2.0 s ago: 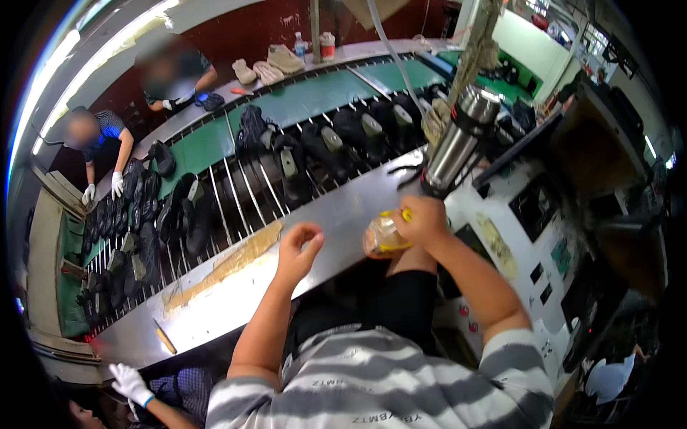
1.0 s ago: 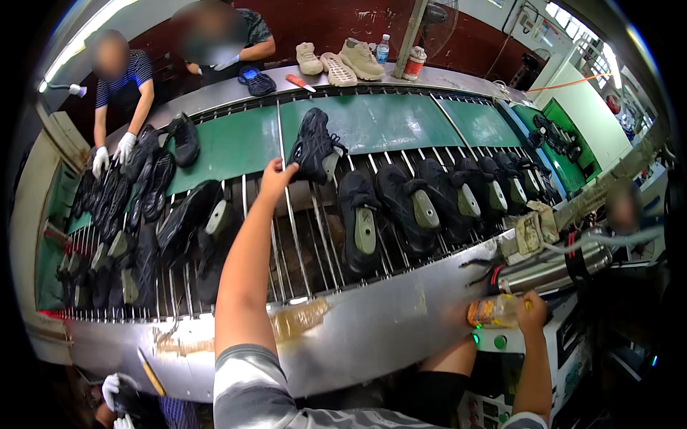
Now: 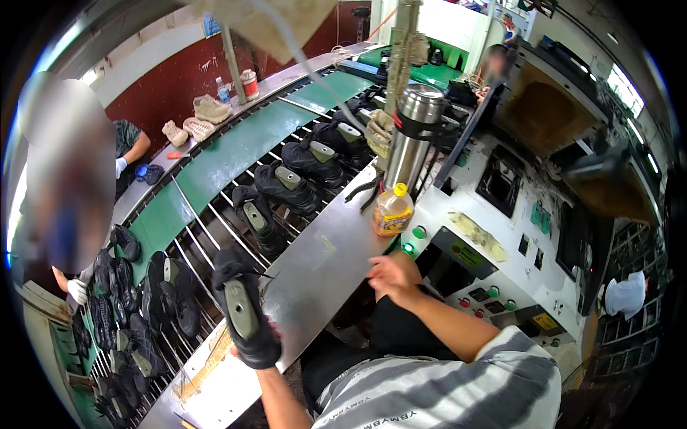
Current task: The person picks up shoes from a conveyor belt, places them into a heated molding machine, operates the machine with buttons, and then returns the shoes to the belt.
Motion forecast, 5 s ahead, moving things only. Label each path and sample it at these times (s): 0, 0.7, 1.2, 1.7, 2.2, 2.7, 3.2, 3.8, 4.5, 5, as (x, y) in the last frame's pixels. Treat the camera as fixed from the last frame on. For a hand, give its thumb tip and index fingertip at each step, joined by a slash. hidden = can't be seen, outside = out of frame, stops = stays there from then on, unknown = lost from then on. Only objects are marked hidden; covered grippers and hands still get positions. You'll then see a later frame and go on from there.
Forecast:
black sneaker on green last: (245, 307) (533, 185) (510, 178) (512, 170) hidden hidden hidden hidden hidden hidden
black sneaker on green last: hidden (582, 237) (582, 237) (582, 237) (572, 240) (555, 264) (244, 291) (222, 242) (234, 241) (234, 241)
black sneaker on green last: (157, 290) (157, 290) (157, 290) (157, 290) (157, 290) (157, 290) (157, 290) (157, 290) (154, 270) (221, 383)
left hand: (228, 344)/(252, 314) (395, 232)/(373, 199) (393, 221)/(365, 202) (408, 243)/(403, 236) (338, 292)/(345, 284) (419, 313)/(420, 282) (257, 314)/(243, 311) (241, 261)/(219, 258) (168, 279)/(148, 269) (229, 418)/(224, 391)
right hand: (373, 282)/(372, 261) (540, 188)/(549, 178) (506, 166)/(526, 160) (536, 207)/(548, 195) (575, 239)/(577, 244) (555, 280)/(551, 265) (340, 311)/(330, 297) (376, 312)/(372, 306) (370, 313)/(369, 310) (380, 332)/(378, 327)

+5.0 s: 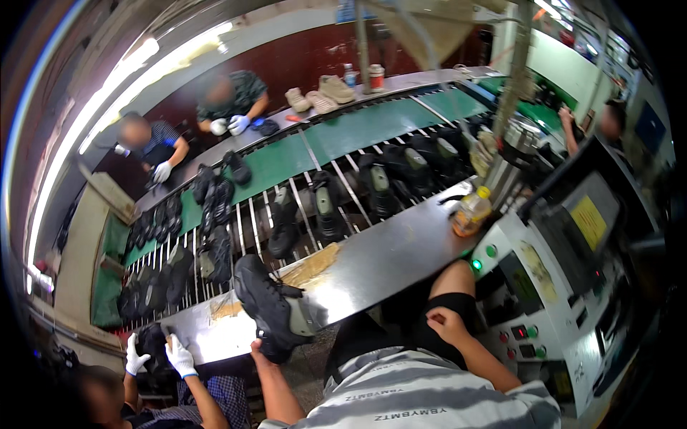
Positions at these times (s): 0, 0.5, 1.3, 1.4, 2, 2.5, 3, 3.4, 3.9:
black sneaker on green last: (270, 308) (591, 307) (629, 312) (633, 310) (637, 318) hidden hidden hidden hidden
left hand: (257, 340)/(265, 318) (492, 324)/(493, 325) (479, 332)/(479, 330) (483, 339)/(483, 336) (539, 377)/(539, 382) (527, 414)/outside (448, 427)/outside outside outside/(419, 428)
right hand: (428, 322)/(428, 317) (570, 321)/(565, 291) (622, 309)/(632, 310) (618, 324)/(625, 325) outside (470, 365)/(468, 367) (457, 386)/(457, 384) (460, 380)/(462, 380) (459, 376)/(461, 379)

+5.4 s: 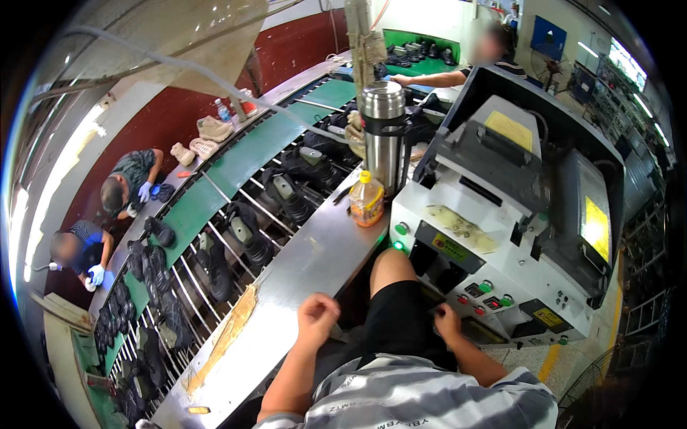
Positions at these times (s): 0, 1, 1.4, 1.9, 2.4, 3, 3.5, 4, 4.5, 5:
black sneaker on green last: hidden (506, 142) (499, 159) (225, 327) (229, 331) (232, 329) (232, 327) (220, 272) (220, 257) (220, 257)
left hand: (336, 309)/(333, 308) (287, 329)/(287, 334) (305, 320)/(300, 318) (242, 353)/(231, 349) (271, 352)/(242, 358) (271, 355)/(238, 356) (265, 357)/(232, 350) (252, 282)/(225, 287) (230, 292)/(214, 282) (187, 351)/(169, 332)
right hand: (437, 314)/(439, 311) (494, 155)/(524, 152) (479, 175)/(500, 174) (296, 334)/(282, 322) (395, 289)/(394, 288) (384, 293)/(384, 293) (385, 294)/(386, 295) (390, 294)/(389, 294) (389, 294)/(388, 294) (381, 297)/(382, 297)

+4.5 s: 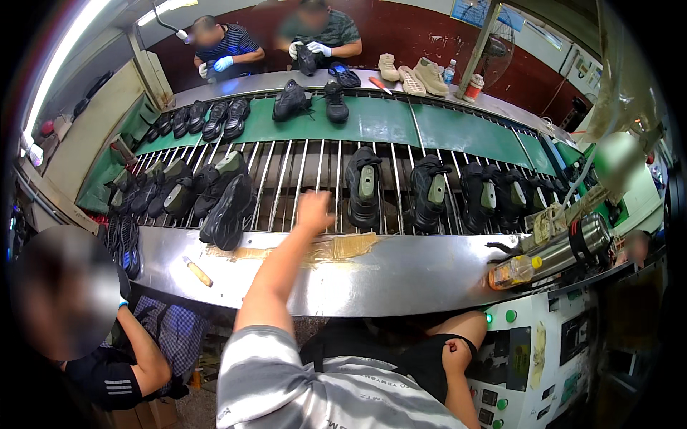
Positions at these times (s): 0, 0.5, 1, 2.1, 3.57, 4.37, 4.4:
black sneaker on green last: hidden hidden hidden (587, 414) (558, 425) (511, 350) (490, 331)
black sneaker on green last: (229, 211) (233, 212) (271, 231) (565, 362) hidden hidden hidden
left hand: (334, 218)/(328, 196) (236, 223)/(236, 192) (250, 243)/(256, 205) (445, 297)/(446, 296) (414, 323)/(417, 320) (446, 358)/(457, 325) (439, 340)/(443, 311)
right hand: (449, 345)/(449, 345) (445, 344)/(445, 344) (446, 342)/(447, 343) (561, 378)/(565, 359) (570, 416)/(577, 423) (474, 377)/(488, 358) (455, 366)/(471, 342)

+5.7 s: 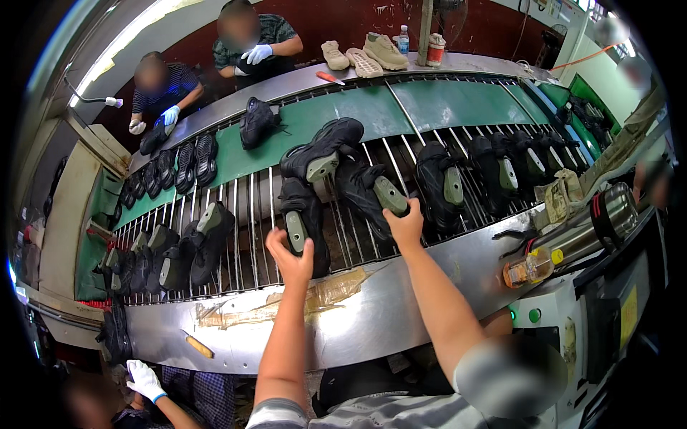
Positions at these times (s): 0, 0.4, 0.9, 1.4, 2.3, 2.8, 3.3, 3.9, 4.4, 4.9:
black sneaker on green last: (370, 193) (378, 198) (380, 194) (383, 200) (410, 202) stops
black sneaker on green last: (303, 223) (321, 227) (321, 227) (321, 227) (321, 227) (321, 227) (321, 227) (321, 227) (326, 202) (340, 209)
black sneaker on green last: (322, 149) (325, 144) (312, 144) (309, 155) hidden (612, 393) (611, 395) hidden hidden hidden
black sneaker on green last: (257, 121) (257, 121) (257, 121) (257, 121) (257, 121) (257, 121) (257, 121) (257, 121) (257, 121) (274, 118)
left hand: (308, 241)/(284, 233) (318, 177)/(316, 149) (299, 145)/(295, 140) (283, 162)/(289, 159) (485, 396)/(482, 396) (488, 388)/(483, 390) (524, 419)/(521, 418) (357, 269)/(332, 258) (349, 233)/(320, 215) (276, 137)/(245, 135)
right hand: (385, 211)/(402, 200) (384, 222)/(402, 218) (382, 225)/(403, 221) (384, 229)/(413, 221) unknown

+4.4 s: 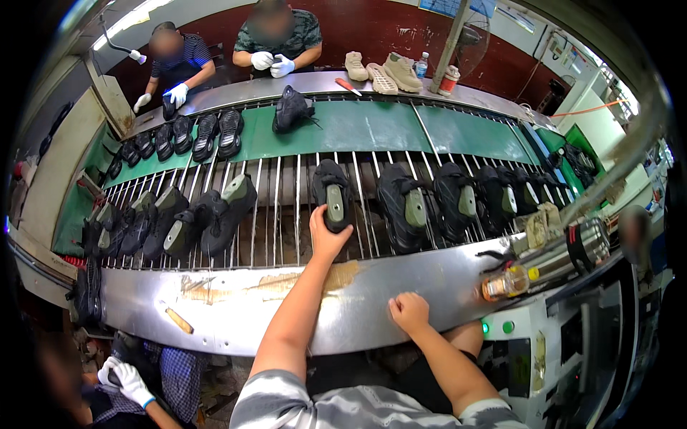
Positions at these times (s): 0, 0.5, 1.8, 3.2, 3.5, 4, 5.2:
black sneaker on green last: (333, 195) (345, 204) stops
black sneaker on green last: hidden hidden hidden (593, 356) (544, 336) (265, 292) (317, 214)
black sneaker on green last: (291, 109) (294, 109) (422, 325) (421, 309) (430, 309) (424, 308) (599, 346)
left hand: (348, 228)/(324, 206) (291, 127)/(262, 118) (401, 294)/(396, 268) (427, 317)/(428, 296) (430, 365)/(433, 328) (269, 320)/(246, 304) (318, 270)/(307, 254)
right hand: (392, 302)/(400, 307) (391, 313)/(401, 317) (472, 345)/(462, 337) (564, 353)/(579, 367) (509, 344)/(514, 335) (448, 327)/(472, 297) (602, 345)/(613, 348)

